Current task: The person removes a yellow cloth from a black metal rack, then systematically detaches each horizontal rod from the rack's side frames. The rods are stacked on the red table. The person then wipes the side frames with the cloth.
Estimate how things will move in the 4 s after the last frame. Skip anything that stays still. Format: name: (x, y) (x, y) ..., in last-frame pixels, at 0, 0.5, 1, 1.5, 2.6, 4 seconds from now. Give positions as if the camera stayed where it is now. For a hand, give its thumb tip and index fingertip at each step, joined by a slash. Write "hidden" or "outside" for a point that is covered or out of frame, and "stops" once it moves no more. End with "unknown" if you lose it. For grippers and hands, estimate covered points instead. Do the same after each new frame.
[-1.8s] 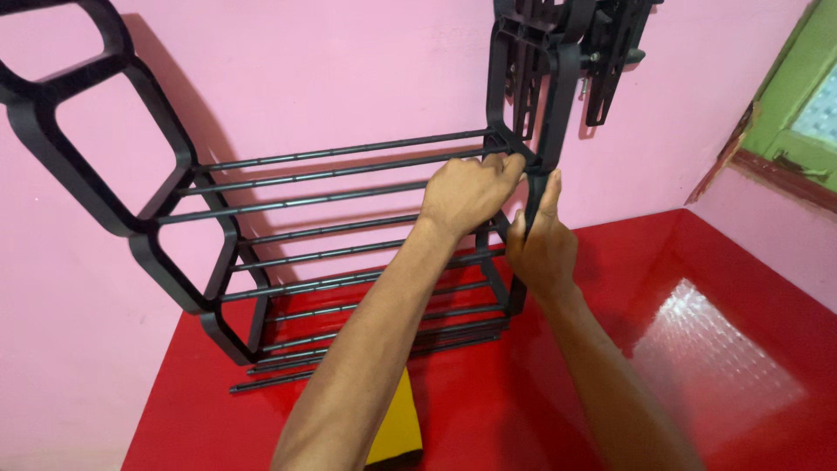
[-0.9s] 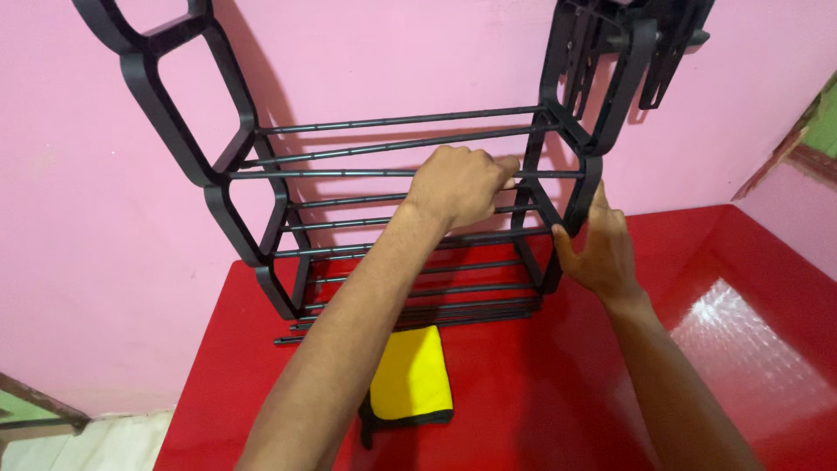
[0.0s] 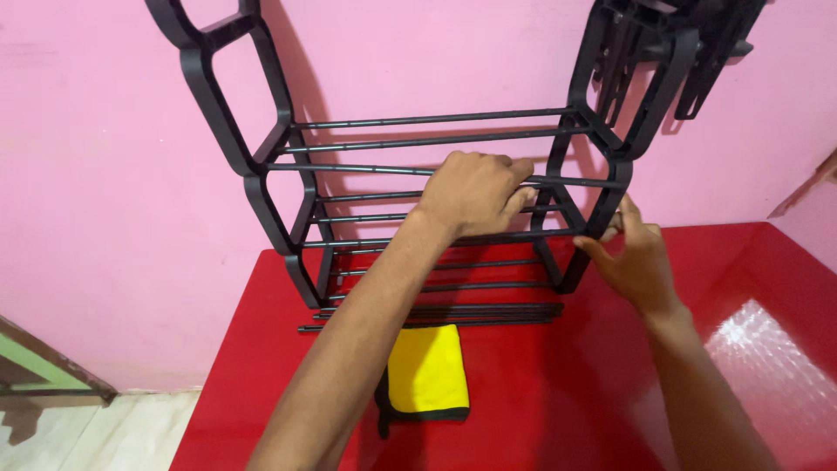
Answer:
black metal rod: (442, 173) (438, 180) (429, 166) (422, 174) (435, 254) (411, 324)
left hand: (532, 195)/(515, 181) (520, 204)/(515, 177) (480, 183)/(479, 141) (271, 194)/(224, 144) (266, 195)/(229, 174) (247, 171)/(177, 129)
right hand: (576, 240)/(609, 188) (671, 212)/(693, 166) (592, 189)/(593, 157) (376, 186)/(362, 157) (306, 230)/(296, 206) (307, 174)/(299, 158)

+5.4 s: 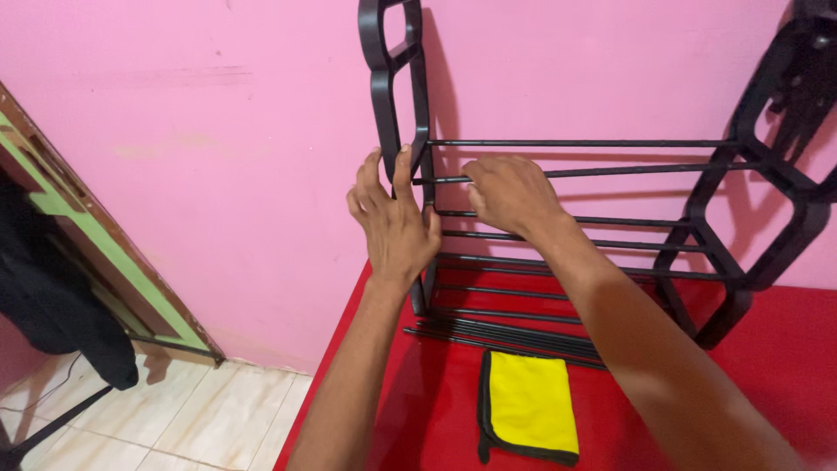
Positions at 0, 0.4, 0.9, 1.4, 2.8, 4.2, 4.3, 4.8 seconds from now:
black metal rod: (582, 173) (604, 164) (567, 162) (569, 162) (575, 255) (493, 338) stops
left hand: (428, 211)/(402, 150) (491, 203)/(494, 145) (693, 177)/(693, 150) (756, 165)/(744, 157) (688, 310)/(724, 298) (628, 315)/(630, 299) (633, 289)/(638, 272) (704, 146)/(702, 132)
right hand: (473, 192)/(471, 174) (560, 184)/(547, 157) (748, 201)/(786, 170) (797, 204)/(811, 171) (777, 226)/(767, 218) (703, 198)/(723, 157) (709, 193)/(741, 155) (718, 199)/(742, 184)

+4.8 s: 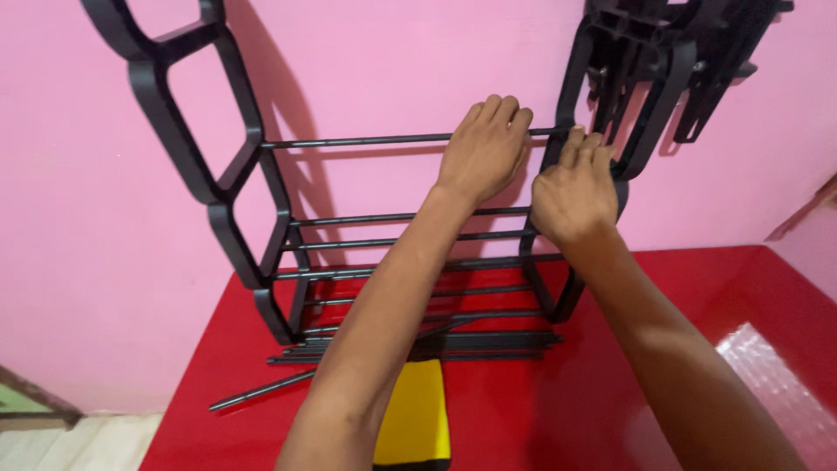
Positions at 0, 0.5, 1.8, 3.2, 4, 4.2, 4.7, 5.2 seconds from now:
black metal rod: (412, 137) (409, 135) (414, 134) (419, 139) (437, 135) (441, 162) (452, 264) (406, 330)
left hand: (525, 138)/(522, 125) (552, 139)/(550, 128) (507, 134)/(506, 123) (261, 195)/(238, 177) (267, 185)/(247, 145) (267, 190)/(249, 160) (257, 195)/(249, 153) (254, 201)/(251, 150)
right hand: (549, 187)/(567, 171) (554, 184)/(576, 153) (562, 191)/(583, 177) (271, 154)/(280, 143) (302, 170)/(317, 157) (322, 217)/(319, 200) (310, 373)/(280, 353) (298, 365)/(287, 353)

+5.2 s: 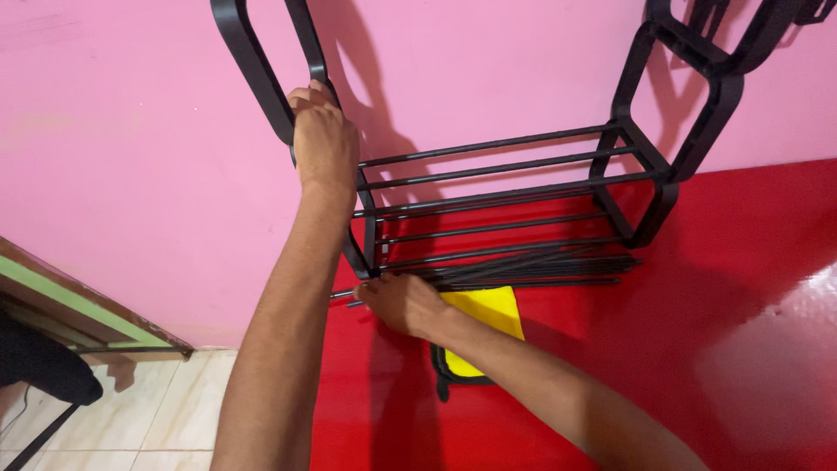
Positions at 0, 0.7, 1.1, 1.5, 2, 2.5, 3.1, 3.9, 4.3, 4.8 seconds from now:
black metal rod: (477, 268) (456, 272) (474, 278) (480, 284) (483, 287) (478, 287) (463, 286) hidden hidden hidden
left hand: (321, 141)/(314, 85) (327, 149)/(317, 102) (327, 152)/(312, 120) (331, 153)/(317, 109) (326, 154)/(316, 101) (324, 155)/(314, 96) (456, 158)/(449, 126) (650, 178)/(630, 163) (661, 183)/(621, 176) (662, 184)/(632, 170)
right hand: (375, 302)/(363, 291) (402, 299)/(400, 281) (397, 298)/(396, 285) (403, 292)/(405, 281) (391, 294)/(390, 279) (393, 301)/(397, 285) (515, 242)/(517, 231) (698, 151)/(694, 124) (709, 155)/(704, 127) (702, 155)/(694, 130)

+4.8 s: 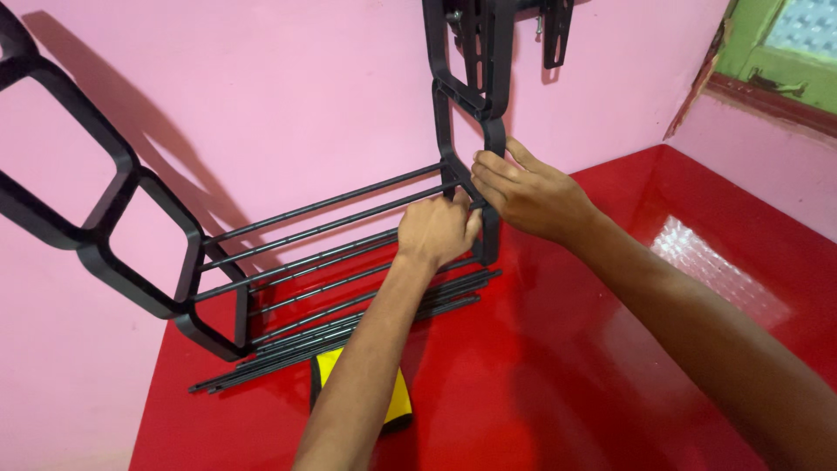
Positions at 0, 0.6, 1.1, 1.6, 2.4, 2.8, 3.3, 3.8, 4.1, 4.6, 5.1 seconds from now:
black metal rod: (337, 253) (326, 253) (321, 262) (321, 267) (317, 283) (367, 342) (363, 337) (348, 339) hidden hidden hidden
black metal rod: (330, 226) (330, 226) (330, 226) (330, 226) (330, 226) (330, 226) (330, 226) (330, 226) (327, 244) (339, 241) (347, 238)
left hand: (479, 214)/(458, 205) (433, 223)/(424, 208) (270, 294)/(262, 266) (175, 348)/(120, 337) (163, 352)/(141, 327) (154, 350)/(149, 327) (147, 353)/(137, 326) (156, 348)/(91, 330) (191, 349)/(139, 317) (188, 355)/(145, 316) (194, 356)/(146, 317)
right hand: (490, 190)/(479, 169) (470, 207)/(455, 181) (364, 274)/(340, 242) (249, 309)/(222, 291) (203, 349)/(196, 330) (241, 398)/(233, 387) (232, 404)/(223, 390) (234, 328)/(227, 310) (206, 307)/(187, 285) (206, 293)/(199, 277) (209, 293)/(205, 278)

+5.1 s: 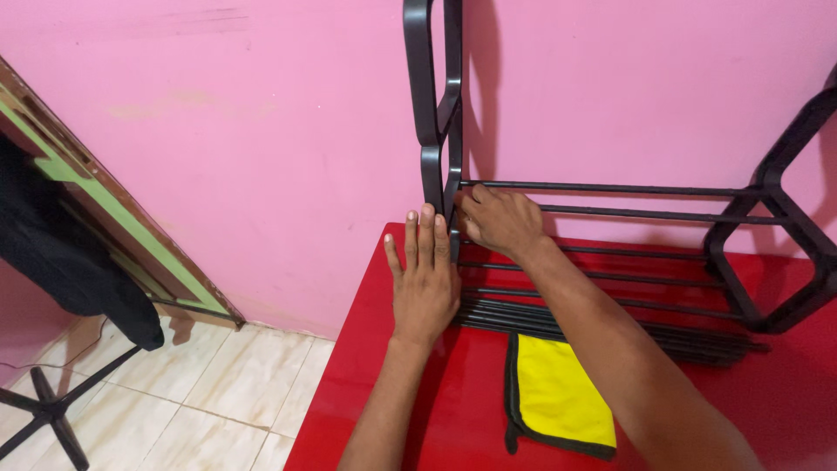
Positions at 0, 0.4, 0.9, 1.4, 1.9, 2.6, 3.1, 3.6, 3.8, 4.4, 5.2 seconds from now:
black metal rod: (617, 213) (618, 215) (618, 215) (629, 210) (620, 209) (605, 195) (591, 191) (571, 195) (565, 195) (554, 257) (598, 296)
left hand: (447, 264)/(436, 216) (447, 268)/(436, 217) (447, 269)/(434, 217) (454, 270)/(436, 219) (450, 271)/(443, 221) (532, 257)/(537, 215) (726, 223)/(740, 193) (763, 207)/(743, 197) (745, 222)/(727, 210) (711, 305)/(703, 298) (579, 249)/(593, 226)
right hand: (463, 215)/(464, 200) (462, 217)/(461, 197) (465, 217)/(464, 197) (464, 216)/(468, 197) (470, 212)/(469, 195) (646, 225)/(645, 186) (814, 264)/(814, 223) (799, 284)/(805, 238) (802, 285)/(803, 241) (808, 284)/(807, 243) (701, 289)/(678, 254)

